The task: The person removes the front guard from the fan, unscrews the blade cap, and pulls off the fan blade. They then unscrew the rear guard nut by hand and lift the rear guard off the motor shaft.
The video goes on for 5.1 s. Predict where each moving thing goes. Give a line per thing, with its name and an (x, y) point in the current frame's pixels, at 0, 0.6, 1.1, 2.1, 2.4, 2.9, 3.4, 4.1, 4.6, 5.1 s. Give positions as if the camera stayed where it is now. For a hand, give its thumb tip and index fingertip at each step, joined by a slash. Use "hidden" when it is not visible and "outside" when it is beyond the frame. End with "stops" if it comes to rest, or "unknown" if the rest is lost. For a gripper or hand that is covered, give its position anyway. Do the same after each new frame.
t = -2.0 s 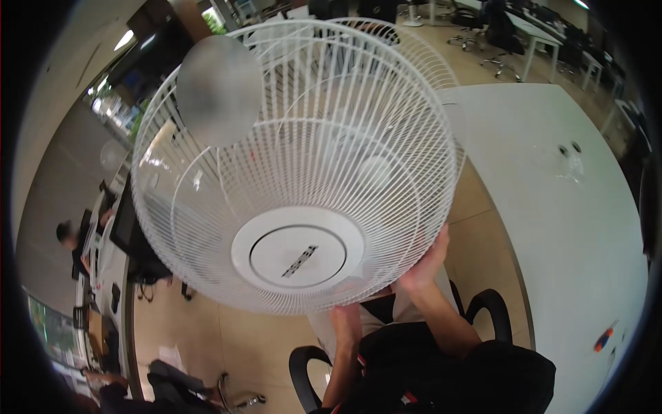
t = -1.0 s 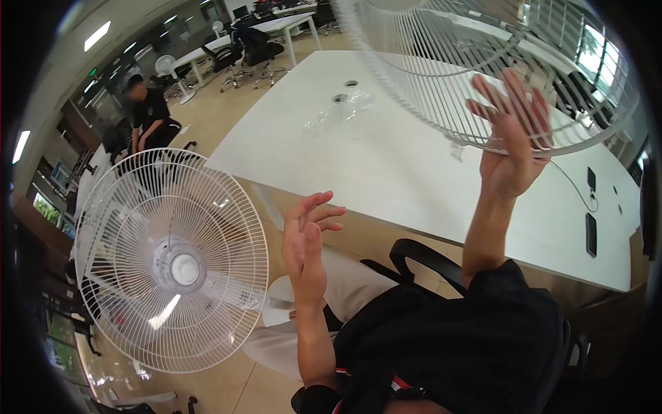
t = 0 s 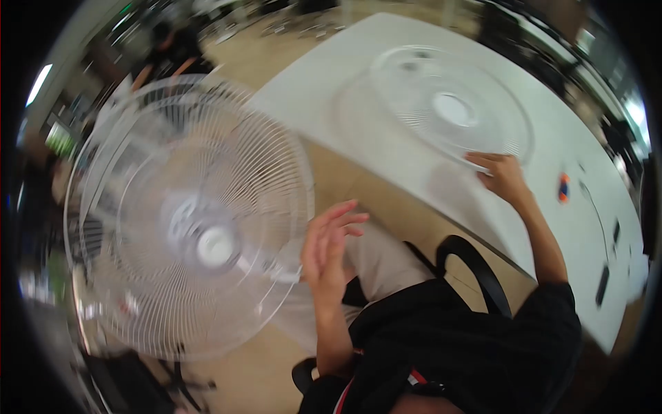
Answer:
white blade cap: (215, 246) (215, 246) (215, 246) (218, 252) (219, 252) (224, 253) (218, 250) (215, 251) (222, 245) (226, 237)
clear plastic fan blade: (212, 243) (212, 243) (212, 243) (211, 248) (213, 246) (216, 251) (216, 242) (206, 254) (202, 259) (219, 236)
left hand: (335, 229)/(341, 206) (245, 299)/(229, 298) (246, 287)/(195, 280) (248, 266)/(184, 241) (244, 265)/(184, 238) (248, 278)/(190, 269) (253, 275)/(192, 263) (241, 288)/(187, 264) (239, 290)/(180, 269) (263, 267)/(194, 260)
right hand: (480, 174)/(469, 159) (468, 175)/(457, 158) (253, 268)/(239, 258) (230, 262)/(232, 246) (229, 260)/(228, 244) (246, 265)/(256, 250) (209, 246)/(246, 274) (221, 266)/(245, 251) (227, 264)/(255, 246) (215, 235)/(226, 230)

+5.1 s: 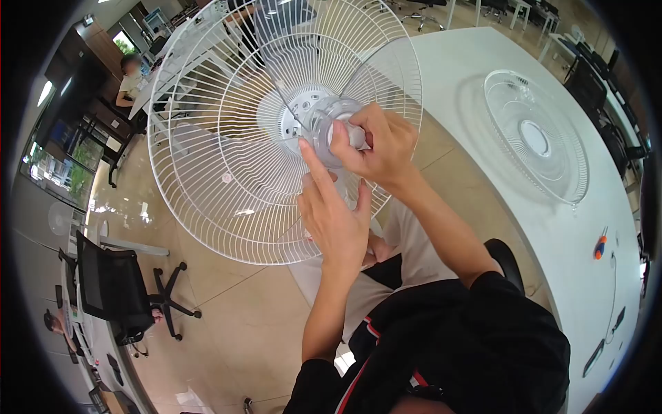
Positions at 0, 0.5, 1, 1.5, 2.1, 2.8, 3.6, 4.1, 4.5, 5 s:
white blade cap: (348, 136) (341, 133) (326, 140) (334, 137) (331, 143) (336, 137) (340, 137) (338, 136) (339, 138) (341, 132)
clear plastic fan blade: (340, 131) (333, 130) (321, 135) (330, 133) (333, 134) (322, 134) (318, 137) (313, 139) (325, 137) (335, 126)
left hand: (359, 187)/(301, 144) (346, 188)/(295, 138) (334, 197)/(289, 137) (337, 194)/(292, 135) (339, 191)/(291, 139) (345, 149)/(344, 130) (351, 147)/(343, 142) (347, 144)/(344, 152) (337, 163)/(324, 147) (353, 166)/(302, 127)
right hand: (338, 128)/(356, 127) (330, 131)/(351, 130) (327, 148)/(348, 137) (344, 153)/(342, 126) (379, 157)/(390, 139) (352, 189)/(339, 191) (344, 196)/(332, 200) (340, 199)/(327, 200) (361, 187)/(359, 181) (344, 152)/(345, 125)

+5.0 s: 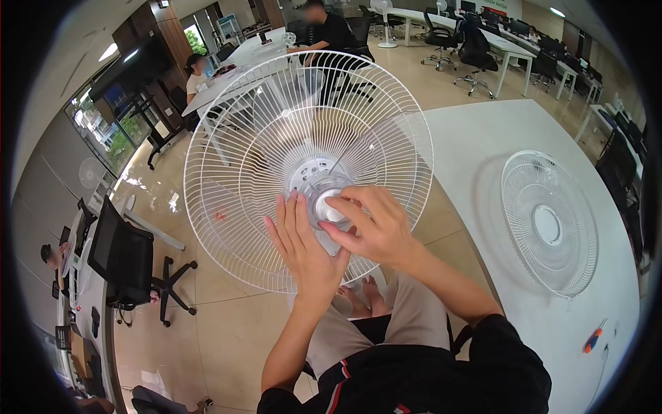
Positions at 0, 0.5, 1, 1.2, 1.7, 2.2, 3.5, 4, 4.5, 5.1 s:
left hand: (343, 232)/(301, 196) (337, 231)/(300, 190) (321, 229)/(295, 184) (319, 229)/(298, 183) (319, 228)/(304, 180) (319, 228)/(303, 184) (335, 231)/(293, 198) (338, 230)/(296, 198) unknown
right hand: (332, 222)/(334, 203) (334, 217)/(332, 195) (331, 212)/(323, 197) (330, 211)/(320, 197) (336, 215)/(320, 196) (328, 219)/(322, 197) (359, 230)/(350, 212) (354, 232)/(345, 205) (342, 227)/(338, 205) (342, 226)/(339, 203)

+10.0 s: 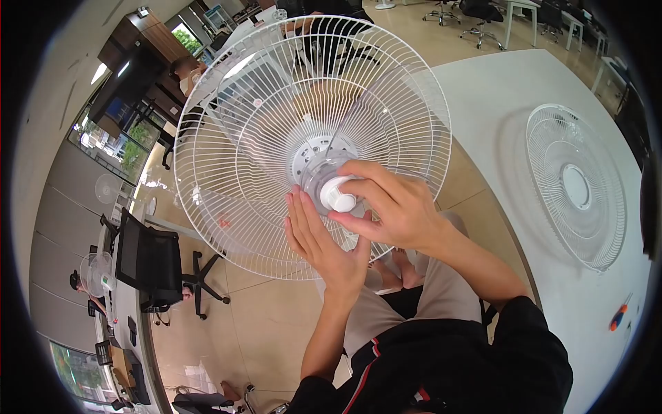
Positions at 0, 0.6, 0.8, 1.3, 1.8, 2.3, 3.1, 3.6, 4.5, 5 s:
white blade cap: (338, 195) (335, 195) (338, 195) (339, 199) (352, 205) (421, 178) (521, 166) (538, 139) hidden (608, 198)
clear plastic fan blade: (332, 185) (331, 184) (331, 184) (332, 184) (333, 184) (334, 180) (338, 187) (342, 201) (585, 164) (581, 166)
right hand: (348, 210)/(345, 192) (353, 213)/(338, 195) (353, 211)/(342, 189) (349, 216)/(351, 196) (361, 220)/(363, 201) (425, 196)/(432, 170) (508, 173)/(521, 151) (533, 156)/(548, 137) (631, 183)/(635, 179) (595, 201)/(598, 194)

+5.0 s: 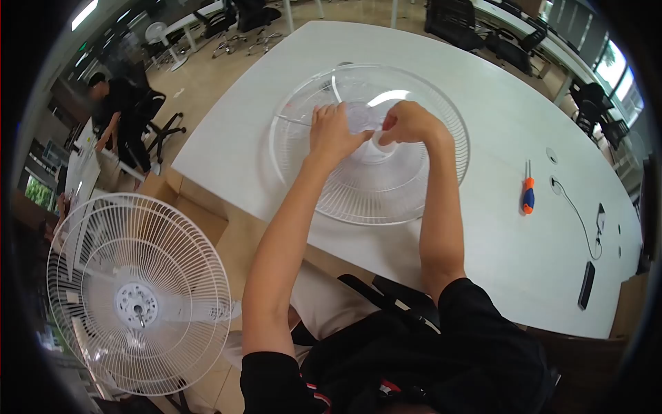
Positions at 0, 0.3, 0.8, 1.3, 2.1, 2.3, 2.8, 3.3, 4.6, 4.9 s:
white blade cap: (384, 140) (327, 204) hidden hidden hidden hidden hidden hidden hidden hidden
clear plastic fan blade: (354, 120) (357, 145) stops
left hand: (367, 135)/(342, 106) (289, 182)/(258, 152) (152, 413)/(147, 410) (154, 390)/(154, 371) (158, 389)/(160, 373) (158, 388)/(160, 373) (156, 389)/(159, 372) stops
right hand: (387, 143)/(390, 131) (361, 118)/(371, 106) (163, 264)/(154, 243) (141, 325)/(124, 308) (139, 329)/(119, 323) (141, 328)/(120, 326) (142, 323)/(117, 321) (143, 324)/(125, 309) (149, 322)/(126, 317) (149, 325)/(126, 314)

